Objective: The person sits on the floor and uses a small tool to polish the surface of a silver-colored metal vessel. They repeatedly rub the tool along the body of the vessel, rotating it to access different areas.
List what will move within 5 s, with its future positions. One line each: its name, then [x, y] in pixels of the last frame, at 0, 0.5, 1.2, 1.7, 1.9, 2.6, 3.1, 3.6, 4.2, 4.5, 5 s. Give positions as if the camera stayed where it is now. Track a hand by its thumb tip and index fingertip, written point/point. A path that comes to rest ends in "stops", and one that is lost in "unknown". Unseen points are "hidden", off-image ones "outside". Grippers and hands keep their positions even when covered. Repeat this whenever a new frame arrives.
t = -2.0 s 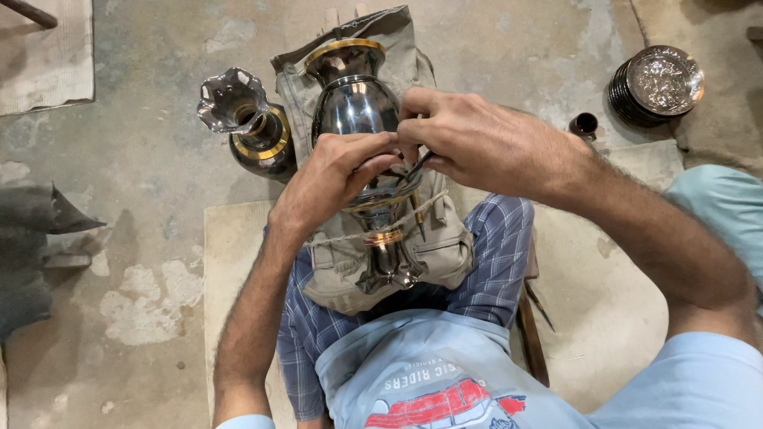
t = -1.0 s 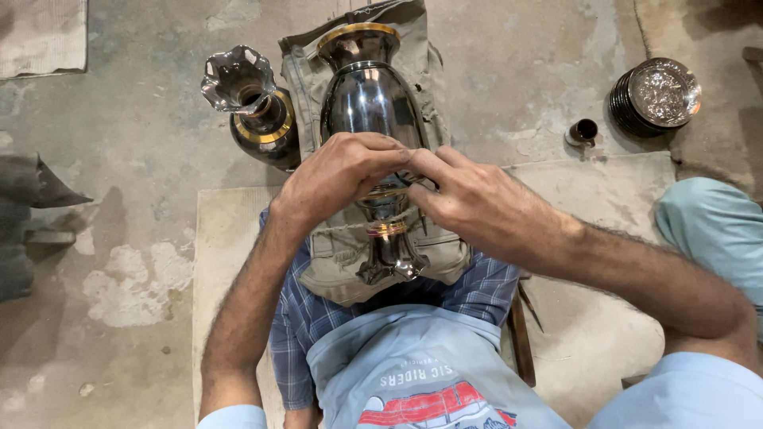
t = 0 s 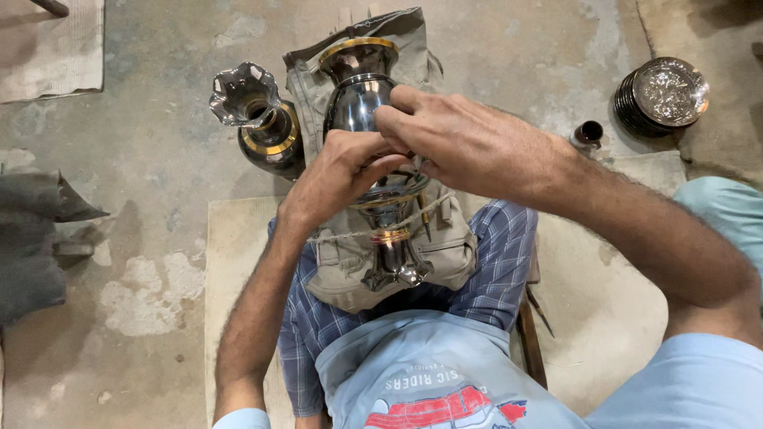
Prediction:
large dark metal vase with gold bands: [372, 161] [375, 185] [383, 160] [384, 160] [373, 161] [382, 161] [381, 162] [379, 161] [380, 162] [369, 153] [374, 159]
black metal divider tool: [416, 167] hidden hidden hidden hidden [429, 154] [442, 157] [418, 177] [425, 156] [451, 162] [502, 172]
left hand: [406, 168]/[408, 152] [394, 168]/[406, 158] [371, 63]/[357, 44] [374, 64]/[357, 45] [375, 66]/[357, 48] [369, 62]/[357, 46] [368, 65]/[356, 50] [364, 61]/[350, 48] [364, 65]/[352, 55] [360, 59]/[347, 41] [266, 219]/[266, 212]
right hand: [414, 155]/[408, 138] [335, 155]/[336, 73] [449, 195]/[440, 181] [416, 214]/[429, 214] [403, 161]/[416, 164] [440, 150]/[436, 139] [441, 174]/[430, 149] [423, 171]/[450, 193] [434, 157]/[437, 145] [398, 132]/[394, 140] [482, 200]/[491, 176]

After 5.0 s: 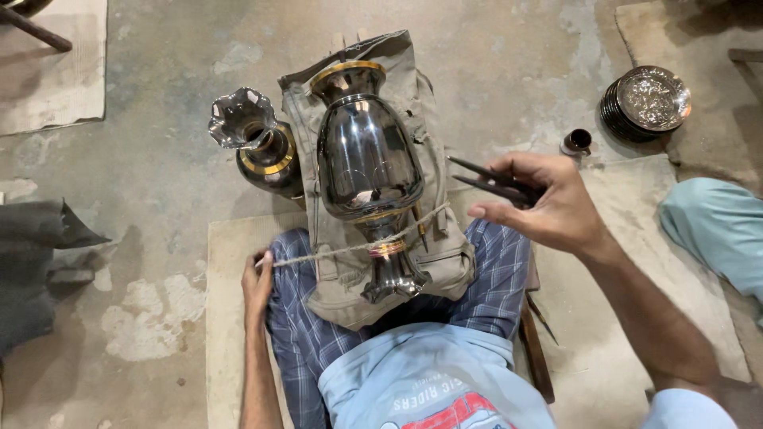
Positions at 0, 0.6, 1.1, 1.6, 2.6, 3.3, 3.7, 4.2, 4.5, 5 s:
black metal divider tool: [495, 181] [452, 258] [432, 274] [469, 205] [455, 180] [452, 172] [474, 161] [415, 144] [404, 151] [397, 150]
left hand: [265, 238]/[265, 231] [252, 237]/[259, 236] [258, 255]/[267, 252] [269, 236]/[265, 218] [304, 168]/[318, 154] [314, 195]/[328, 175] [314, 181]/[322, 171] [386, 165]/[392, 137] [393, 167]/[401, 143] [386, 166]/[391, 144]
right hand: [477, 209]/[484, 186] [435, 294]/[442, 259] [421, 283]/[424, 270] [443, 225]/[446, 223] [431, 197]/[441, 198] [420, 213]/[439, 189] [456, 186]/[457, 168] [443, 152]/[426, 139] [419, 153]/[402, 141] [412, 150]/[399, 140]

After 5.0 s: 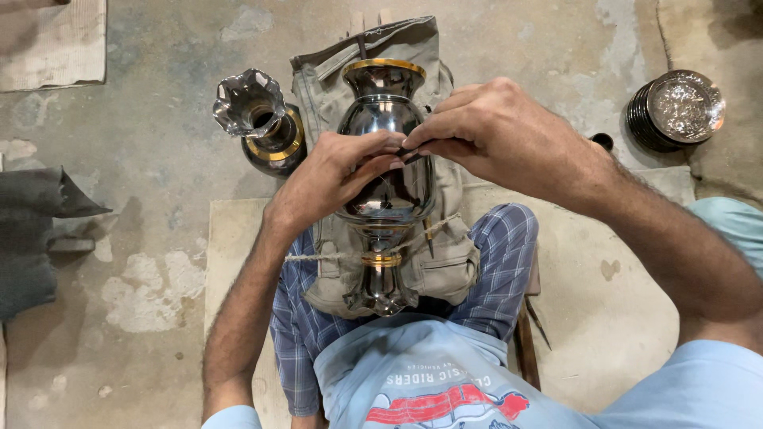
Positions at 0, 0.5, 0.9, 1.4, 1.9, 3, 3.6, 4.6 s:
black metal divider tool: [411, 154] [413, 150] [419, 158] [425, 168] [432, 162] [432, 163] [431, 167] hidden
left hand: [397, 166]/[405, 143] [395, 171]/[406, 145] [360, 152]/[372, 129] [408, 171]/[420, 143] [412, 162]/[419, 140] [411, 165]/[418, 141] [411, 168]/[422, 143] [408, 160]/[413, 146]
right hand: [427, 155]/[414, 142] [423, 157]/[412, 144] [431, 163]/[402, 162] [436, 180]/[435, 168] [438, 176]/[440, 166] [434, 178]/[438, 165] [438, 184]/[445, 173] [331, 137]/[312, 47]

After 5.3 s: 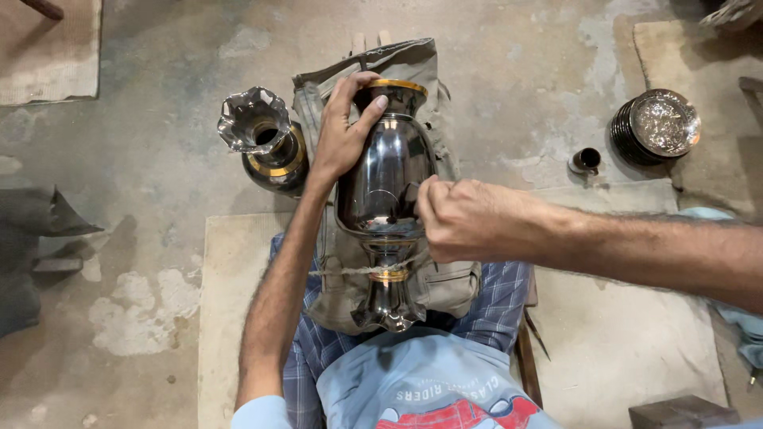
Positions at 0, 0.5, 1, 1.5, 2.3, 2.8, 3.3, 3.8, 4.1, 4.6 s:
large dark metal vase with gold bands: [385, 193] [390, 209] [392, 193] [388, 194] [385, 194] [381, 193] [386, 192] [382, 195] [384, 194] [391, 198]
black metal divider tool: hidden hidden [432, 163] [432, 164] [442, 186] [412, 168] [458, 163] [442, 145] [471, 136] [426, 169]
left hand: [382, 100]/[377, 79] [387, 100]/[378, 82] [384, 99]/[378, 82] [380, 99]/[372, 85] [375, 99]/[368, 83] [360, 103]/[353, 79] [340, 161]/[337, 136] [322, 176]/[333, 158] [324, 161]/[324, 148] [409, 183]/[416, 154]
right hand: [459, 200]/[454, 185] [404, 179]/[409, 175] [446, 145]/[430, 147] [445, 161]/[420, 155] [429, 175]/[444, 196] [430, 153]/[424, 147] [466, 145]/[454, 128] [452, 146]/[443, 125] [477, 138]/[465, 117] [443, 171]/[426, 157]

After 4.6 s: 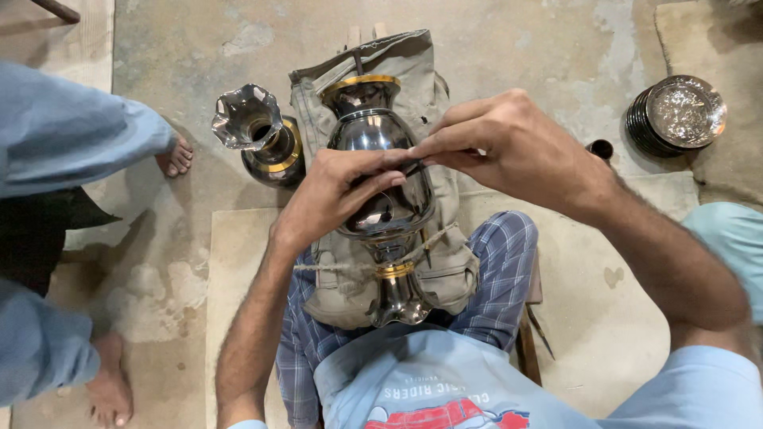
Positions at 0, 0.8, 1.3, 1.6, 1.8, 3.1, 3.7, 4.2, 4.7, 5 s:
black metal divider tool: [415, 164] [408, 162] [414, 171] [418, 177] [420, 180] [425, 167] [427, 168] [428, 169] [411, 182] [417, 179]
left hand: [401, 179]/[407, 150] [392, 177]/[399, 149] [375, 168]/[384, 140] [378, 170]/[386, 148] [396, 177]/[401, 154] [405, 171]/[410, 146] [406, 171]/[410, 146] [407, 174]/[414, 149] [391, 175]/[392, 162] [389, 174]/[392, 166]
right hand: [432, 167]/[415, 152] [420, 162]/[407, 151] [413, 181]/[396, 175] [417, 188]/[408, 187] [422, 195]/[410, 185] [434, 179]/[428, 171] [434, 178]/[430, 171] [434, 180]/[432, 173] [409, 196]/[398, 180] [404, 191]/[397, 181]

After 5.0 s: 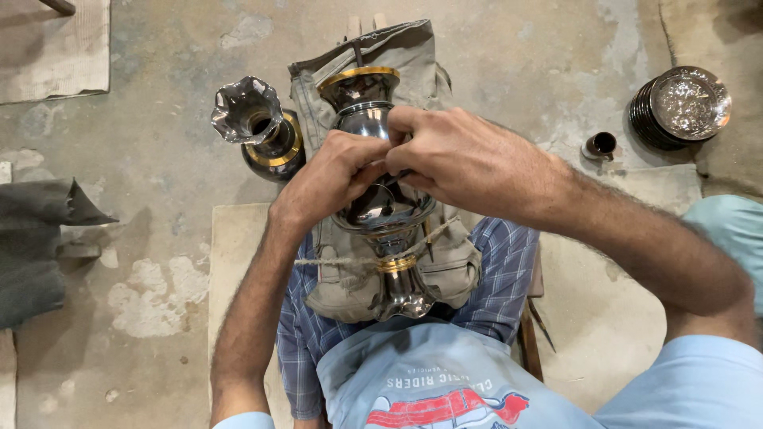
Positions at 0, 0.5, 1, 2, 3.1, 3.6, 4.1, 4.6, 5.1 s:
large dark metal vase with gold bands: [380, 189] [383, 189] [384, 187] [383, 188] [384, 188] [382, 193] [379, 185] [365, 180] [386, 186]
black metal divider tool: [419, 173] [428, 168] [434, 166] [435, 137] [435, 137] hidden hidden hidden [403, 153]
left hand: [391, 168]/[393, 159] [408, 168]/[417, 145] [408, 168]/[416, 145] [409, 161]/[421, 128] [408, 163]/[420, 131] [392, 166]/[395, 155] [372, 86]/[353, 80] [373, 86]/[350, 93] [370, 88]/[352, 92]
right hand: [406, 185]/[399, 175] [440, 184]/[432, 175] [442, 175]/[434, 172] [462, 128]/[450, 103] [479, 128]/[474, 102] [360, 156]/[373, 108] [437, 189]/[441, 181] [396, 196]/[406, 191] [404, 136]/[403, 143]

